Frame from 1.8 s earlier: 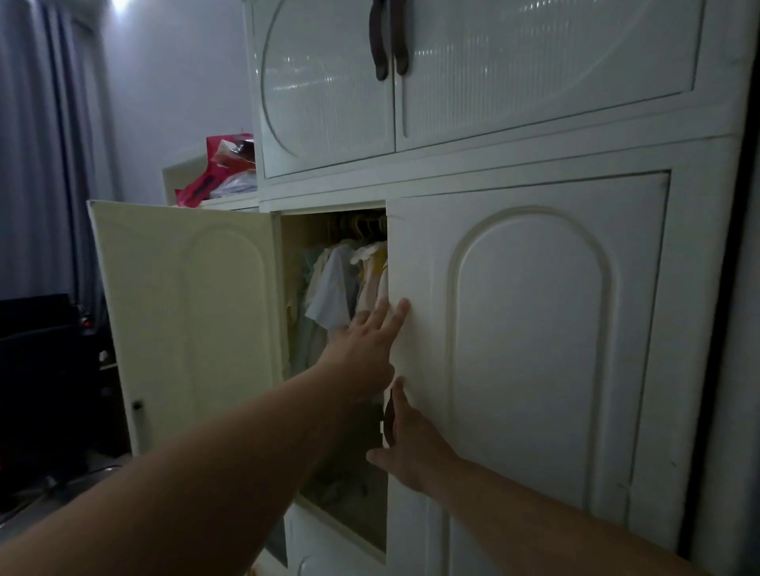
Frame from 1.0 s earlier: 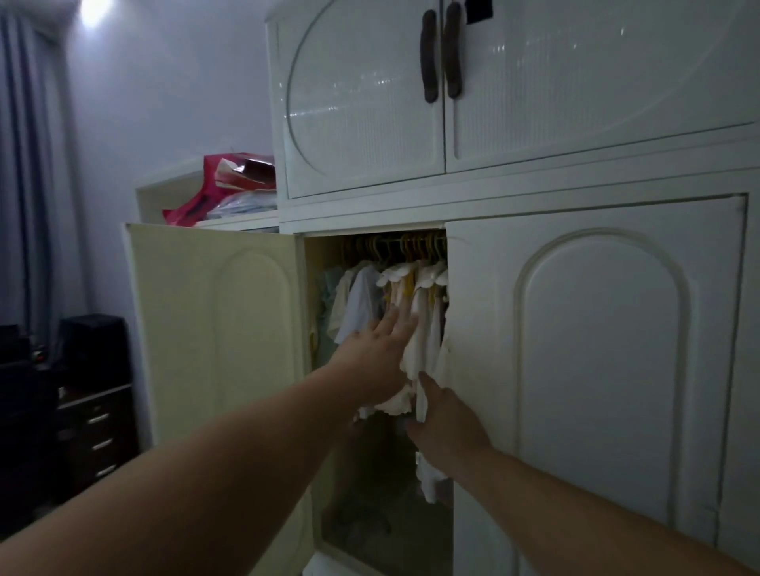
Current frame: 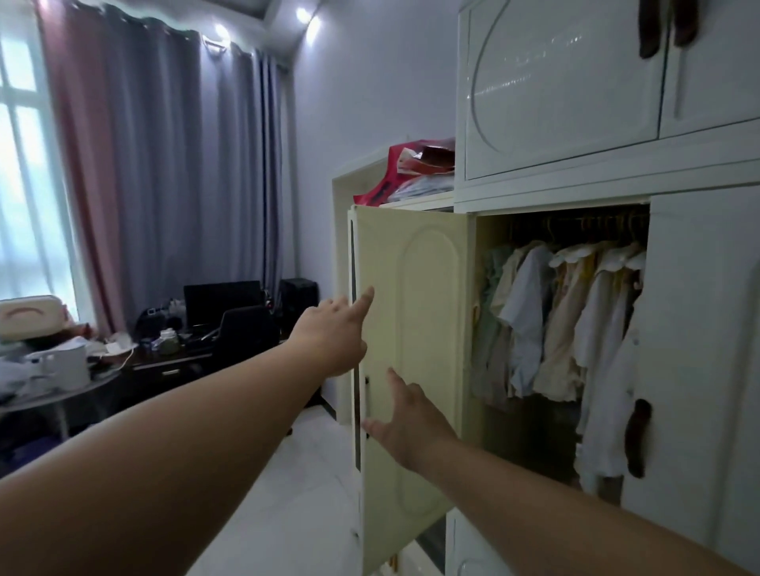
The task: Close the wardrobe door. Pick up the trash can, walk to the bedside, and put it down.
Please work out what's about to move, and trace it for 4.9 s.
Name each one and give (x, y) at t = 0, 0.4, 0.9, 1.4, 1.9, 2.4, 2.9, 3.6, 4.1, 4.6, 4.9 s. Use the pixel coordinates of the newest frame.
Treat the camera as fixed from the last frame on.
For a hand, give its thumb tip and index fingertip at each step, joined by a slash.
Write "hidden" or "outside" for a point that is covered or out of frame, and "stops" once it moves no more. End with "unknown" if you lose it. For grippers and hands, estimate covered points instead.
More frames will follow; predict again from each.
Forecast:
white wardrobe door with narrow arched panel and brown handle: (411, 374) (400, 363) (418, 385) (482, 378) (526, 376) (542, 375) (542, 375) hidden hidden hidden hidden
left hand: (360, 335)/(369, 282) (374, 322)/(382, 271) (454, 331)/(435, 265) (558, 351)/(561, 287) (584, 357)/(601, 304) (568, 359)/(585, 305) (422, 360)/(423, 313) (161, 357)/(155, 325) (48, 381)/(35, 366) (76, 374)/(60, 364) (75, 377)/(59, 369)
right hand: (362, 416)/(392, 365) (367, 402)/(402, 361) (428, 422)/(440, 425) (547, 427)/(553, 462) (591, 449)/(595, 445) (571, 433)/(578, 420) (446, 392)/(461, 361) (185, 355)/(208, 328) (77, 371)/(99, 344) (101, 365)/(113, 346) (102, 366)/(112, 351)

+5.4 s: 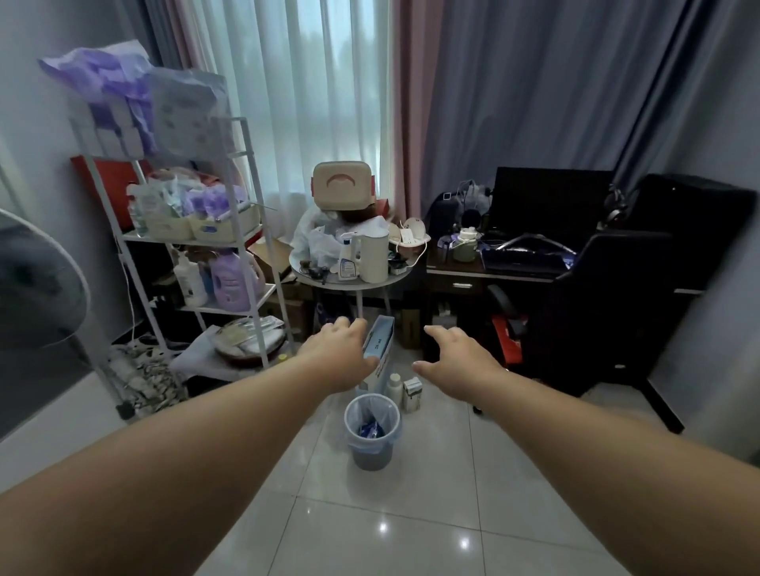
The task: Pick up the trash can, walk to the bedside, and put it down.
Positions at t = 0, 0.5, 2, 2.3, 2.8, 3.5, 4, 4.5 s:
small blue trash can with white rim and liner: (372, 430) (372, 430) (372, 430) (372, 430) (373, 431) (369, 416) (349, 400) (291, 428)
left hand: (380, 356)/(363, 324) (357, 332)/(342, 314) (353, 371)/(340, 370) (354, 392)/(340, 394) (355, 407)/(346, 413) (337, 398)/(337, 396) (318, 394)/(317, 392) (256, 443)/(234, 434)
right hand: (412, 360)/(428, 322) (389, 327)/(400, 307) (383, 367)/(394, 365) (387, 388)/(397, 387) (387, 404)/(397, 406) (391, 389)/(388, 386) (364, 366)/(358, 365) (301, 377)/(289, 376)

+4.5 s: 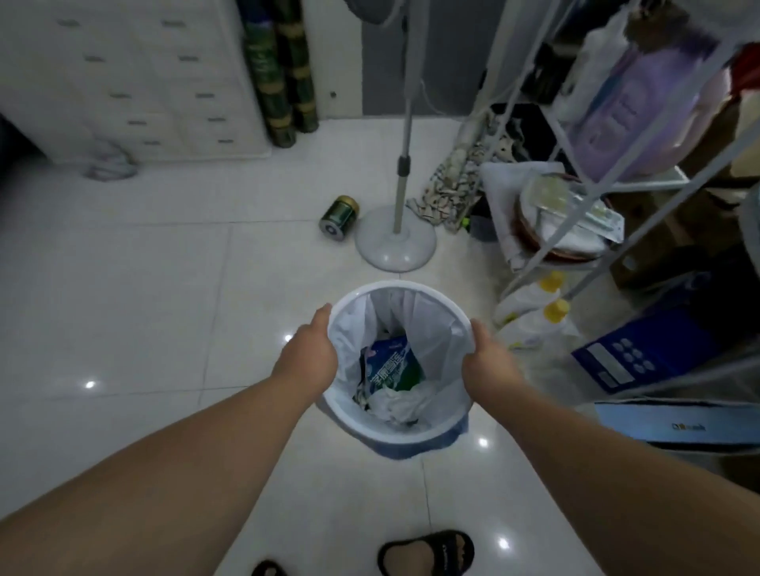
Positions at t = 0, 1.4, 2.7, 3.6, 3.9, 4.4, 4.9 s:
small blue trash can with white rim and liner: (399, 366) outside hidden hidden hidden outside outside
right hand: (468, 347)/(465, 323) outside unknown

